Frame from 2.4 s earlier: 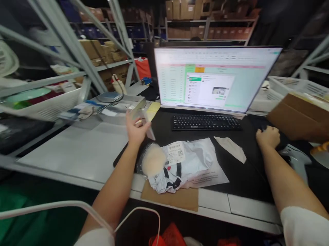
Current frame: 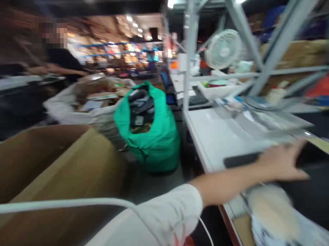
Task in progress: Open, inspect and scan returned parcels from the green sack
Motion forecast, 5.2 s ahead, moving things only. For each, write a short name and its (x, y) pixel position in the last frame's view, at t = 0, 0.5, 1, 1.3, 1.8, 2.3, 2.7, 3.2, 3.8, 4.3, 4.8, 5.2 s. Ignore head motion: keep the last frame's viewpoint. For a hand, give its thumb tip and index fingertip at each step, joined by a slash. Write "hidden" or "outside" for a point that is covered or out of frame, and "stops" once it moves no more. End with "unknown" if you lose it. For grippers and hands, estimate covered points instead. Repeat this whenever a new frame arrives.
black smartphone: hidden (267, 153) (281, 158) (264, 155) (274, 161) stops
beige pad in clear wrap: (272, 210) (272, 210) (272, 210) (272, 210) (272, 210) (272, 210) (272, 210) (272, 210) (272, 210) (272, 210) (283, 201) (282, 205)
crumpled grey-white mailer with label: (293, 234) (293, 234) (293, 234) (293, 234) outside outside outside outside outside outside stops

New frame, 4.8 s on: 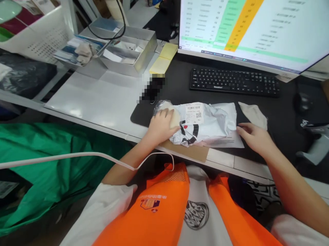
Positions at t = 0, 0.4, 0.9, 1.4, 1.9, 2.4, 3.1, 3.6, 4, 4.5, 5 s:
beige pad in clear wrap: (168, 113) (169, 115) (164, 112) (151, 110) (193, 100) (223, 96) (205, 98) (208, 101) (208, 102) (212, 100) (284, 114)
frosted printed zip bag: (226, 140) (235, 139) (247, 143) (246, 147) (241, 148) (242, 148) (242, 147) (241, 147) (241, 146) (252, 147) (254, 151)
left hand: (177, 128)/(172, 111) (176, 127)/(171, 112) (163, 120)/(160, 102) (148, 111)/(151, 106) (185, 93)/(184, 89) (216, 90)/(213, 87) (200, 95)/(197, 92) (202, 97)/(198, 94) (203, 98)/(198, 94) (205, 95)/(202, 91) (254, 92)/(257, 84)
right hand: (236, 128)/(237, 128) (237, 126)/(241, 131) (274, 145)/(276, 140) (242, 124)/(239, 118) (254, 130)/(252, 125) (254, 135)/(250, 130) (255, 135)/(250, 135) (255, 136)/(251, 133) (256, 135)/(254, 137) (282, 134)/(273, 136) (284, 154)/(269, 153)

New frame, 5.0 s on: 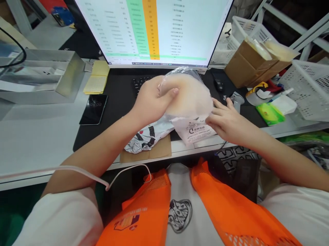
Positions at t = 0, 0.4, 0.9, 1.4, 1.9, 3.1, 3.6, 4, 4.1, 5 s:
beige pad in clear wrap: (186, 96) (200, 110) (202, 122) hidden hidden hidden hidden hidden hidden hidden
frosted printed zip bag: (196, 128) (197, 129) (200, 128) (200, 122) (202, 112) (207, 119) (196, 77) (195, 97) (202, 98) (255, 108)
pink plastic mailer with label: hidden hidden (198, 142) (198, 142) (198, 142) (198, 142) (198, 142) (198, 142) (198, 142) (210, 121)
crumpled grey-white mailer with label: (149, 135) (149, 135) (149, 135) (149, 135) (149, 135) (149, 135) (149, 135) (149, 135) (147, 129) (138, 137)
left hand: (168, 86)/(166, 80) (178, 84)/(182, 89) (209, 109)/(203, 113) (214, 105)/(209, 116) (217, 93)/(223, 87) (204, 95)/(194, 99) (164, 28)/(161, 53) (150, 100)/(151, 96) (143, 114)/(139, 108) (184, 115)/(185, 108)
right hand: (209, 122)/(205, 126) (205, 128)/(203, 131) (210, 124)/(206, 125) (213, 119)/(208, 121) (223, 100)/(220, 100) (198, 96)/(197, 95) unknown

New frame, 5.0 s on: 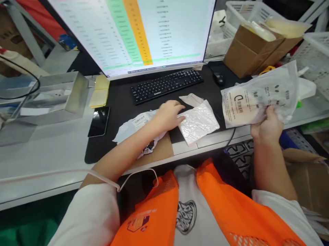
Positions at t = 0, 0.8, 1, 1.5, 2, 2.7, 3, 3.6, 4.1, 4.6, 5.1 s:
frosted printed zip bag: (260, 98) (258, 112) (237, 97) (200, 9) (205, 16) (194, 23) (196, 30) (171, 36) (154, 64) (154, 74) (159, 77)
pink plastic mailer with label: (198, 122) (215, 107) (192, 102) hidden (126, 95) (109, 87) (112, 97) (85, 90) (115, 108) (126, 114) (138, 117)
left hand: (182, 116)/(183, 108) (186, 116)/(188, 116) (178, 119)/(175, 114) (134, 103)/(143, 104) (141, 107)/(126, 109) (154, 94)/(153, 79) (154, 96)/(152, 82) (145, 85)/(140, 80) (145, 90)/(143, 81) (151, 94)/(149, 84) (146, 89)/(148, 86)
right hand: (268, 107)/(281, 101) (268, 120)/(276, 113) (251, 105)/(256, 98) (222, 22)/(217, 10) (217, 35)/(210, 21) (216, 40)/(207, 21) (209, 45)/(203, 29) (190, 41)/(184, 31) (158, 65)/(164, 73) (156, 81)/(161, 82) (165, 88)/(167, 89)

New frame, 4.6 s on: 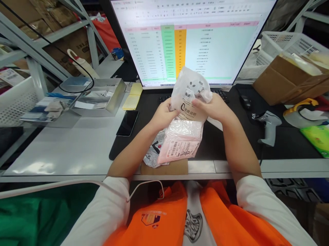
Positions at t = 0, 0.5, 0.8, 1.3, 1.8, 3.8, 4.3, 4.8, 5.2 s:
frosted printed zip bag: (190, 94) (194, 96) (186, 102) (196, 99) (191, 103) (190, 107) (197, 114) (201, 116) (204, 118)
pink plastic mailer with label: (181, 140) (185, 143) (183, 146) (187, 145) (181, 146) (202, 136) (198, 138) (189, 149) (180, 156)
left hand: (183, 111)/(182, 101) (180, 106)/(181, 103) (189, 116)/(188, 109) (184, 124)/(187, 104) (184, 116)/(184, 107) (182, 116)/(189, 111) (185, 121)/(194, 117) (193, 128)/(196, 129) (200, 137)/(200, 139)
right hand: (191, 100)/(193, 101) (195, 106)/(197, 107) (188, 111)/(190, 112) (193, 106)/(194, 102) (190, 113)/(188, 106) (203, 98)/(218, 107) (203, 122)/(210, 120) (198, 135)/(198, 134) (188, 157)/(186, 157)

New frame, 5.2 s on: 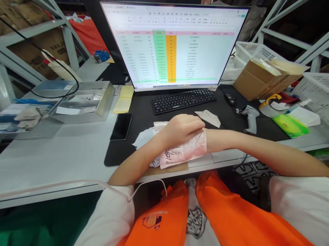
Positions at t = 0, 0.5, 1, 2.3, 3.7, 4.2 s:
pink plastic mailer with label: (184, 148) (199, 128) (199, 125) (162, 135) (162, 136) (159, 135)
left hand: (201, 127)/(201, 130) (189, 117)/(191, 114) (190, 117)/(188, 108) (154, 116)/(151, 113) (156, 118)/(152, 115) (148, 116)/(149, 113)
right hand: (191, 148)/(189, 149) (220, 114)/(217, 122) (227, 109)/(221, 116) (227, 100)/(229, 95) stops

